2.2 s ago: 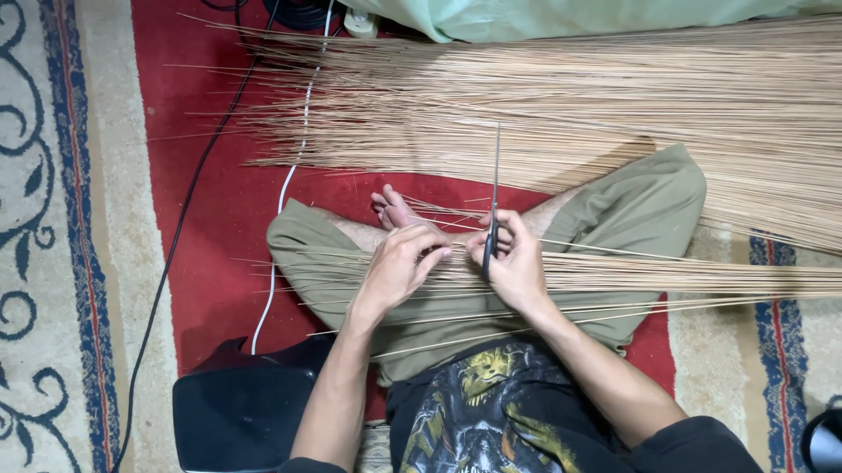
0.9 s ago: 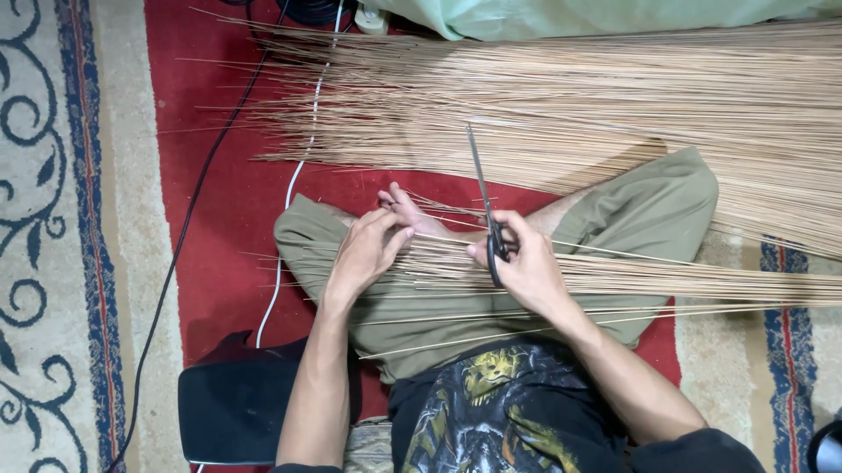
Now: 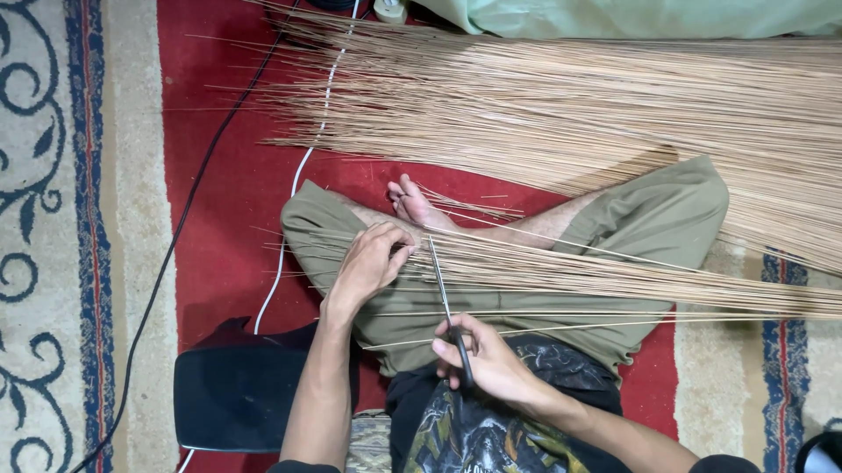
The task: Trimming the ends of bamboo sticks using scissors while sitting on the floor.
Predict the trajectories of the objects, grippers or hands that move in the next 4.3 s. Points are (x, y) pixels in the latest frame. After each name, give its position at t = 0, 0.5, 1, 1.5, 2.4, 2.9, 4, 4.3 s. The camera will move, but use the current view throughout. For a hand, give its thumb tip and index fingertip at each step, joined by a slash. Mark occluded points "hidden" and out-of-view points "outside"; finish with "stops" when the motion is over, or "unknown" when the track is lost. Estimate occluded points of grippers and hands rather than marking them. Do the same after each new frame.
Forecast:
black-handled scissors: (449, 319) (439, 316) (421, 291) (423, 283) (423, 283) (426, 328) (423, 288) (423, 286)
right hand: (436, 345)/(436, 339) (433, 323)/(422, 338) (409, 305)/(407, 316) (409, 293)/(408, 306) (409, 296)/(407, 306) (419, 343)/(413, 352) (406, 299)/(405, 308) (406, 295)/(405, 306)

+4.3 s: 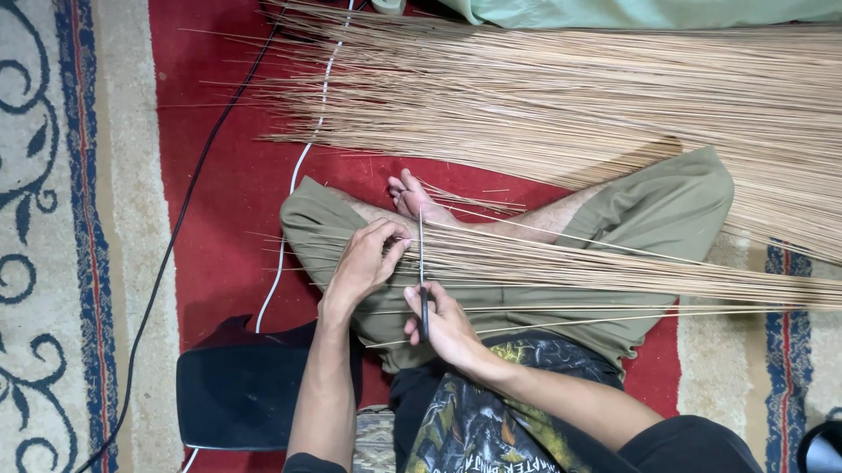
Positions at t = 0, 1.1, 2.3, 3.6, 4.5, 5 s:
black-handled scissors: (422, 279) (420, 284) (530, 192) (510, 192) (435, 298) (434, 304)
small bundle of thin bamboo sticks: (599, 269) (599, 269) (622, 274) (616, 267) (598, 261) (598, 260)
left hand: (405, 245)/(409, 240) (398, 238)/(404, 236) (478, 224)/(481, 221) (412, 217)/(418, 212) (406, 235)/(407, 231) (406, 233)/(407, 229)
right hand: (405, 288)/(405, 299) (404, 302)/(410, 308) (497, 228)/(514, 202) (484, 228)/(500, 204) (425, 316)/(422, 318) (424, 317)/(421, 323)

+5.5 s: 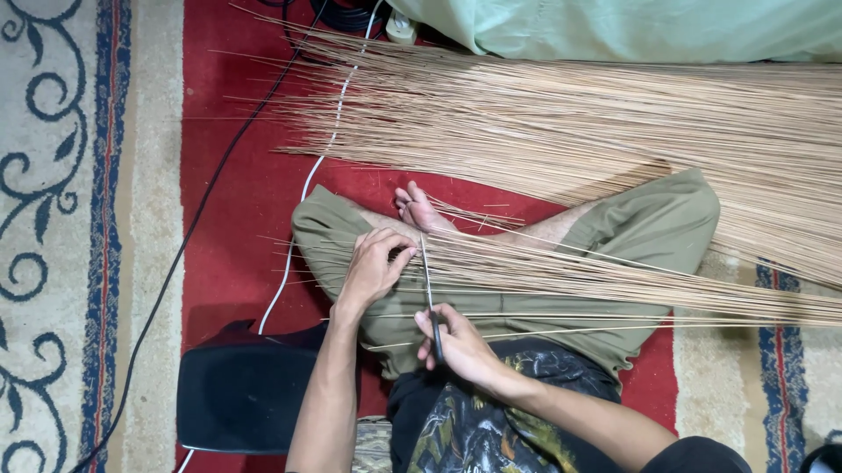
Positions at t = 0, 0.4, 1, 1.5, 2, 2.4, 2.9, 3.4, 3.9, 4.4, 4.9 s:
black-handled scissors: (430, 304) (427, 289) (426, 285) (425, 281) (426, 283) (425, 284) (426, 285) (430, 283) (428, 291) (484, 229) (530, 228)
small bundle of thin bamboo sticks: (599, 280) (600, 280) (600, 280) (600, 282) (599, 282) (600, 283) (598, 284) (600, 283) (600, 282) (603, 284) (620, 291)
left hand: (414, 251)/(413, 250) (414, 252)/(417, 249) (415, 253)/(418, 250) (415, 255)/(418, 252) (414, 255)/(420, 250) (415, 255)/(421, 251) (414, 250)/(422, 246) (411, 248)/(416, 246) (407, 247)/(413, 247) (442, 260)/(448, 256) (468, 260)/(475, 255)
right hand: (419, 315)/(416, 323) (410, 301)/(413, 309) (411, 296)/(413, 305) (410, 289)/(414, 298) (411, 293)/(414, 304) (410, 294)/(414, 304) (409, 297)/(412, 307) (414, 296)/(418, 304) (412, 307)/(418, 309) (458, 264)/(473, 242) (500, 265)/(515, 240)

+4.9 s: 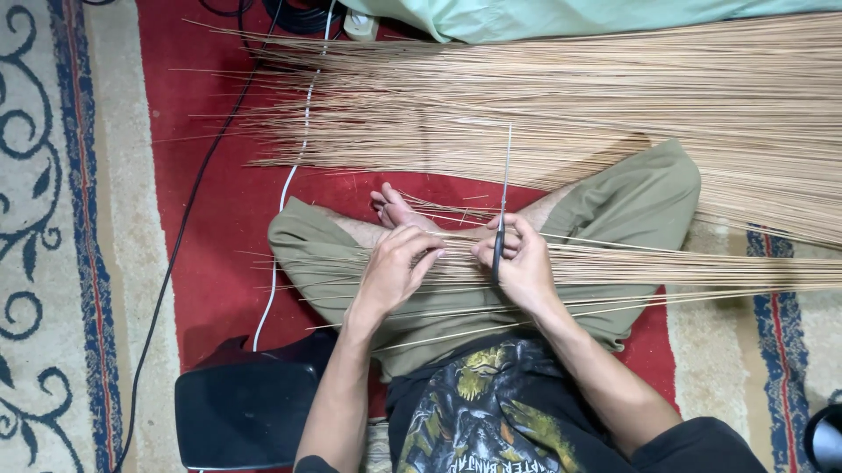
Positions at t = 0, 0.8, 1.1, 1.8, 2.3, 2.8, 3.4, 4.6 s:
black-handled scissors: (503, 213) (518, 186) (515, 187) (461, 234) (425, 295) (419, 306) (404, 286) (400, 279)
left hand: (441, 252)/(448, 246) (448, 215)/(454, 210) (442, 217)/(450, 206) (390, 242)/(399, 234) (389, 253)/(390, 248) (386, 243)/(385, 241) stops
right hand: (476, 253)/(489, 226) (507, 222)/(515, 196) (507, 223)/(512, 198) (446, 266)/(450, 241) (416, 320)/(415, 314) (416, 318)/(409, 330) (395, 295)/(392, 301) (388, 288)/(389, 301)

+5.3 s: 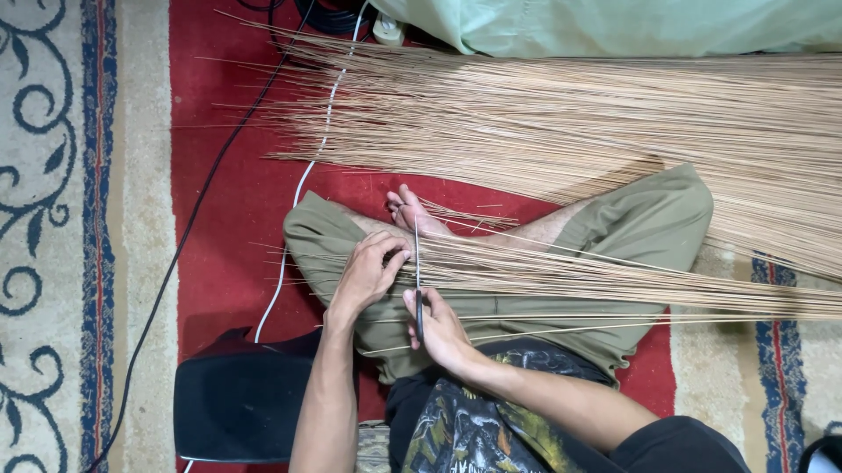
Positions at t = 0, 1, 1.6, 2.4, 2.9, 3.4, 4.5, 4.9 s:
black-handled scissors: (418, 285) (466, 253) (517, 213) (530, 200) (468, 268) (431, 321) (417, 290) (417, 289)
small bundle of thin bamboo sticks: (599, 279) (604, 278) (615, 285) (615, 285) (602, 280) stops
left hand: (407, 253)/(410, 252) (415, 239)/(422, 236) (462, 240)/(472, 236) (430, 224)/(440, 214) (409, 262)/(413, 257) stops
right hand: (406, 293)/(404, 306) (434, 282)/(452, 257) (488, 247)/(502, 223) (511, 232)/(523, 208) (450, 297)/(458, 273) (428, 333)/(416, 342) (406, 296)/(403, 306) (406, 295)/(402, 306)

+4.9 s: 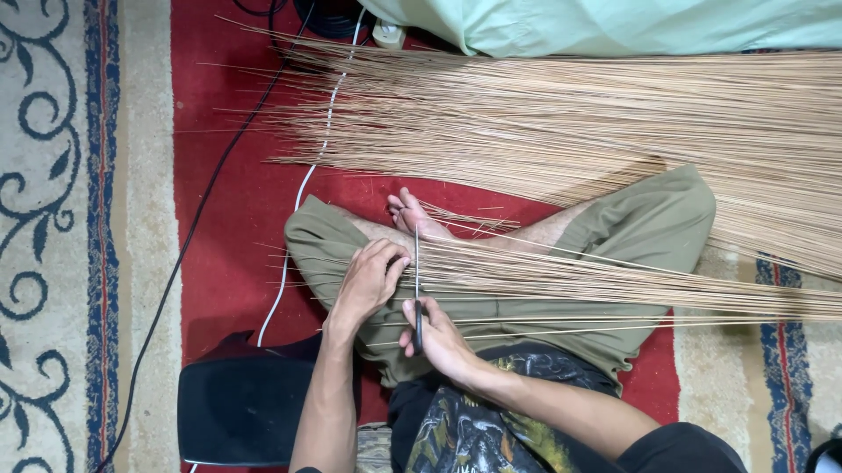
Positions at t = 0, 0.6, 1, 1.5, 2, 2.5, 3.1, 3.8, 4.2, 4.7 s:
black-handled scissors: (417, 293) (419, 292) (419, 294) (419, 300) (423, 308) (473, 230) (518, 207) (506, 219) (476, 251) (441, 320)
small bundle of thin bamboo sticks: (599, 281) (599, 282) (599, 282) (598, 282) (597, 282) (603, 287) (617, 292) (606, 284) (597, 283) (589, 278)
left hand: (407, 261)/(408, 259) (406, 262)/(409, 260) (406, 259)/(409, 259) (402, 257)/(404, 255) (392, 255)/(394, 247) (438, 264)/(444, 261) (466, 236)/(470, 232) (402, 250)/(409, 242) (406, 269)/(410, 261) (405, 270)/(408, 262)
right hand: (406, 299)/(403, 310) (407, 299)/(403, 309) (406, 304)/(405, 314) (405, 309)/(406, 320) (408, 341)/(413, 323) (450, 267)/(464, 237) (496, 241)/(507, 212) (480, 253)/(497, 226) (453, 281)/(465, 257) (431, 343)/(428, 332)

